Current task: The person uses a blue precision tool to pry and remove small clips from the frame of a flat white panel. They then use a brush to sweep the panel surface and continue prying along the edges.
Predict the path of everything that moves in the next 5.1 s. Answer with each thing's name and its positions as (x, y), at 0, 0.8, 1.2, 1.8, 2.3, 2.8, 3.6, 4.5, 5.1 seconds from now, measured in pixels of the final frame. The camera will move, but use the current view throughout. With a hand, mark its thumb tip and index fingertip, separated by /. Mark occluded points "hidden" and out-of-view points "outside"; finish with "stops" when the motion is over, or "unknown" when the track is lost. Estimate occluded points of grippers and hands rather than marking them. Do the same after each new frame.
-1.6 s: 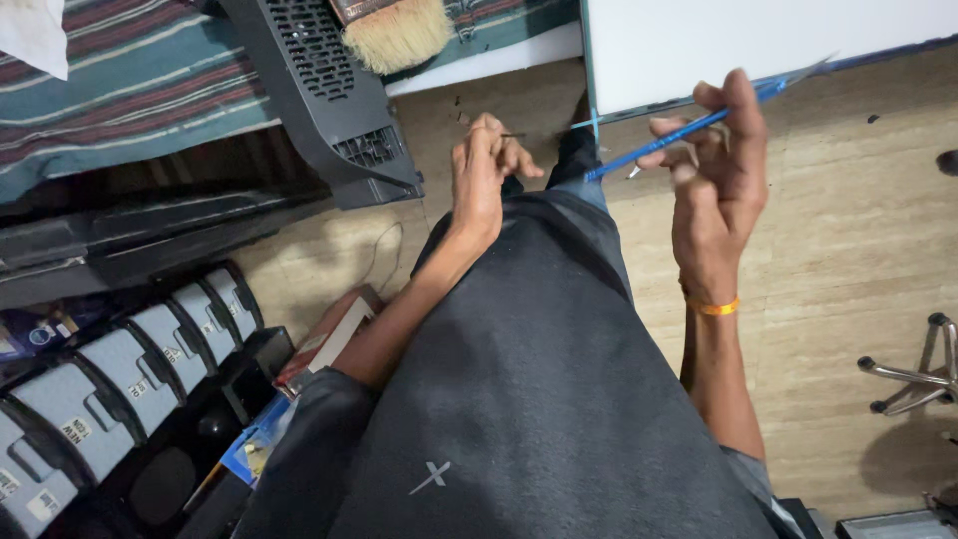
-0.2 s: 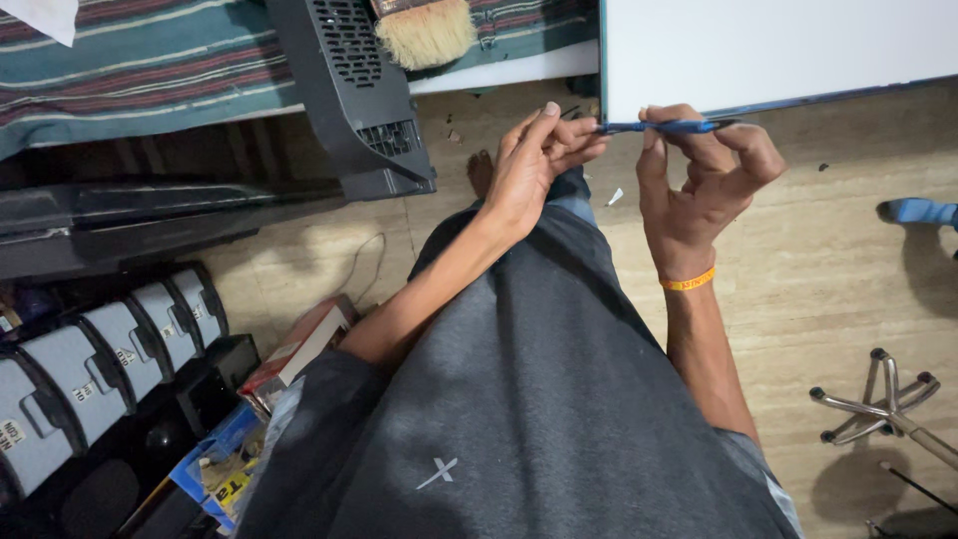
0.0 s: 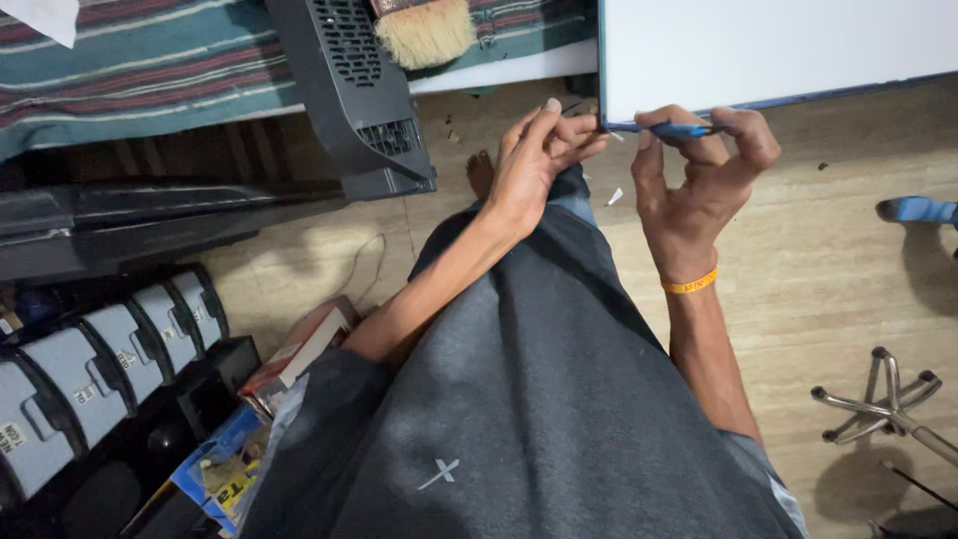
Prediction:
blue precision knife: (674, 130) (633, 26) outside outside stops
flat white panel with black frame: (778, 52) (778, 52) (778, 52) (778, 52) (778, 52) (778, 52) (778, 52) (778, 52) outside
left hand: (549, 106)/(561, 146) (511, 162)/(513, 183) (467, 146)/(487, 171) (566, 97)/(613, 59) (809, 218)/(860, 159) (758, 83)/(761, 79) (554, 196)/(562, 199) outside outside
right hand: (644, 127)/(712, 119) (626, 38)/outside outside (612, 159)/(644, 3) (871, 254)/(927, 141) (772, 233)/(784, 189) (903, 165)/(899, 166) (876, 125)/(844, 108) (875, 100)/(855, 104)

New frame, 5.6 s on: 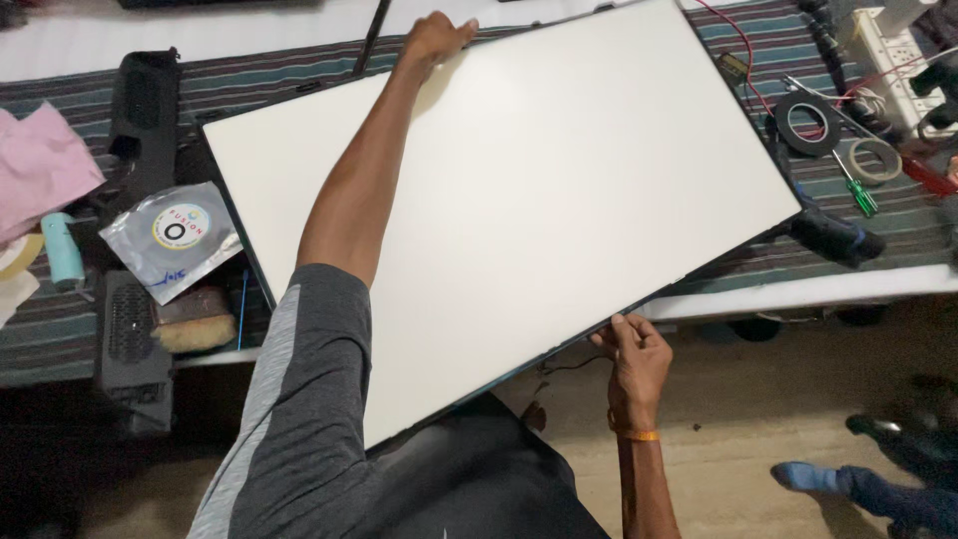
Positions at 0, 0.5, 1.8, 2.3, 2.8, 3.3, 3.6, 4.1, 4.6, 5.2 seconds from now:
wide paintbrush with red handle: (192, 314) (192, 314) (192, 314) (192, 314) (192, 314) (192, 314) (226, 282) (162, 263) (230, 300) (488, 160)
flat white panel with black frame: (501, 202) (599, 136) (502, 207) (495, 215) (496, 229) stops
long black plastic speaker housing: (138, 232) (138, 232) (138, 232) (138, 232) (98, 303) (90, 251) stops
left hand: (490, 16)/(458, 35) outside/(389, 46) (531, 323)/(542, 329) (527, 333)/(536, 346) (176, 304)/(140, 327) (145, 272)/(129, 277) (245, 270)/(181, 269) (215, 256)/(190, 266) (260, 302)/(251, 272) (225, 350)/(232, 343)
right hand: (620, 314)/(613, 315) (765, 53)/(753, 50) (483, 79)/(475, 84) (457, 79)/(480, 93) (494, 72)/(490, 75) (407, 201)/(396, 192) (335, 255)/(327, 249) (311, 288)/(299, 278) (284, 311)/(254, 261) (465, 171)/(478, 175)

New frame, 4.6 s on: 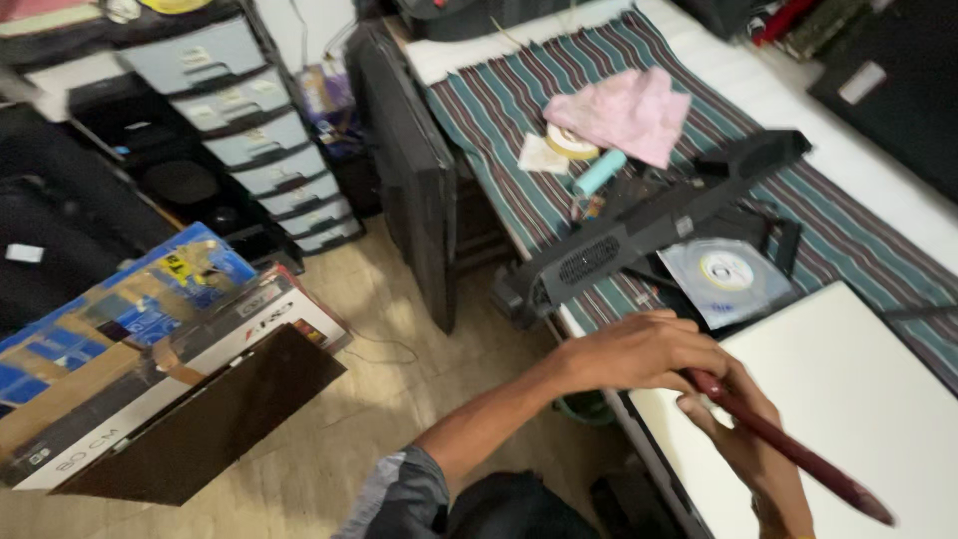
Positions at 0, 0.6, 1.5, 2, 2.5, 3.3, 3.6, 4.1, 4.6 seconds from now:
wide paintbrush with red handle: (718, 392) outside (549, 527) (708, 474) (783, 513) (851, 465) outside hidden hidden
left hand: (695, 392)/(723, 374) (595, 348)/(598, 347) (493, 341)/(495, 354) (523, 372)/(521, 395) (535, 404)/(532, 420) (539, 469)/(536, 479) (540, 521)/(522, 522) outside (628, 310)/(620, 308)
right hand: (675, 402)/(703, 349) (944, 536)/outside (545, 501)/(530, 466) (709, 462)/(720, 438) (725, 482)/(728, 493) (762, 432)/(768, 424) (875, 403)/(868, 406) outside outside

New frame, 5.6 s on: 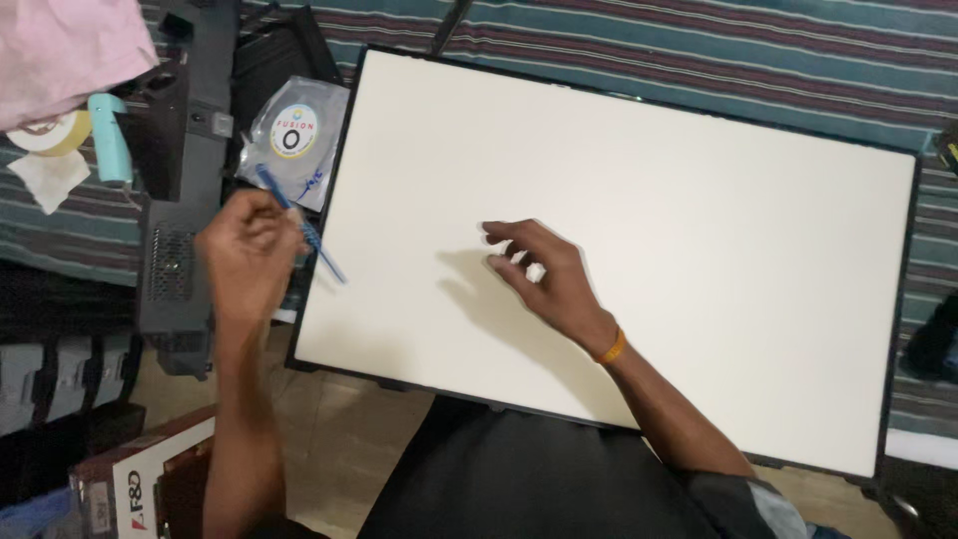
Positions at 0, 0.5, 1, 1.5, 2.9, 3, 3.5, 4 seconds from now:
blue precision knife: (295, 217) (754, 168) (889, 133) (868, 137) (907, 184) (897, 189) (920, 294) (942, 305)
left hand: (296, 218)/(291, 212) (582, 134)/(572, 121) (381, 61)/(367, 45) (349, 77)/(343, 97) (514, 105)/(510, 99) (613, 135)/(612, 125) (729, 149)/(733, 125) (704, 142)/(726, 120)
right hand: (487, 258)/(479, 230) (700, 163)/(700, 156) (862, 110)/(867, 111) (836, 116)/(843, 117) (862, 162)/(868, 160) (850, 170)/(856, 167) (876, 272)/(878, 271) (905, 296)/(899, 302)

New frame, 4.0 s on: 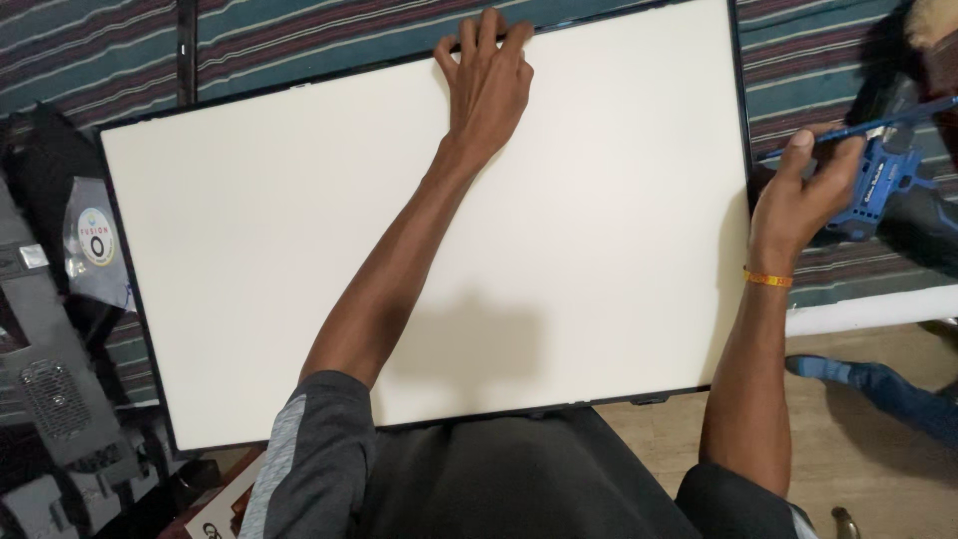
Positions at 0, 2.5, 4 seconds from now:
left hand: (521, 53)/(533, 18) (657, 5)/outside (320, 78)/(343, 37)
right hand: (804, 138)/(802, 145) (794, 127)/(796, 143) (852, 105)/(830, 131)

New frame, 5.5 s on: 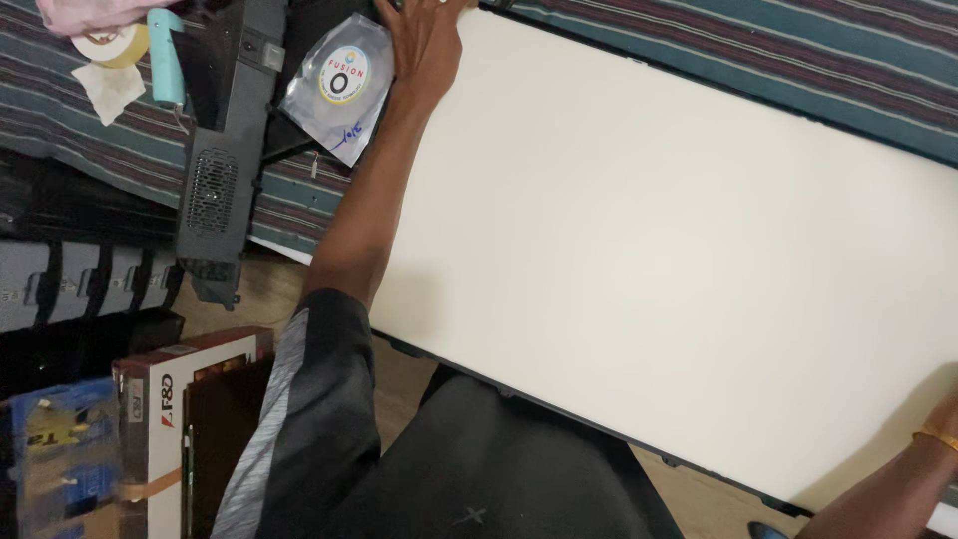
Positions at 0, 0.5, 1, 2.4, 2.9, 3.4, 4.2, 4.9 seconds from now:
blue precision knife: hidden hidden (946, 179) (621, 5) outside outside (373, 160) (324, 305)

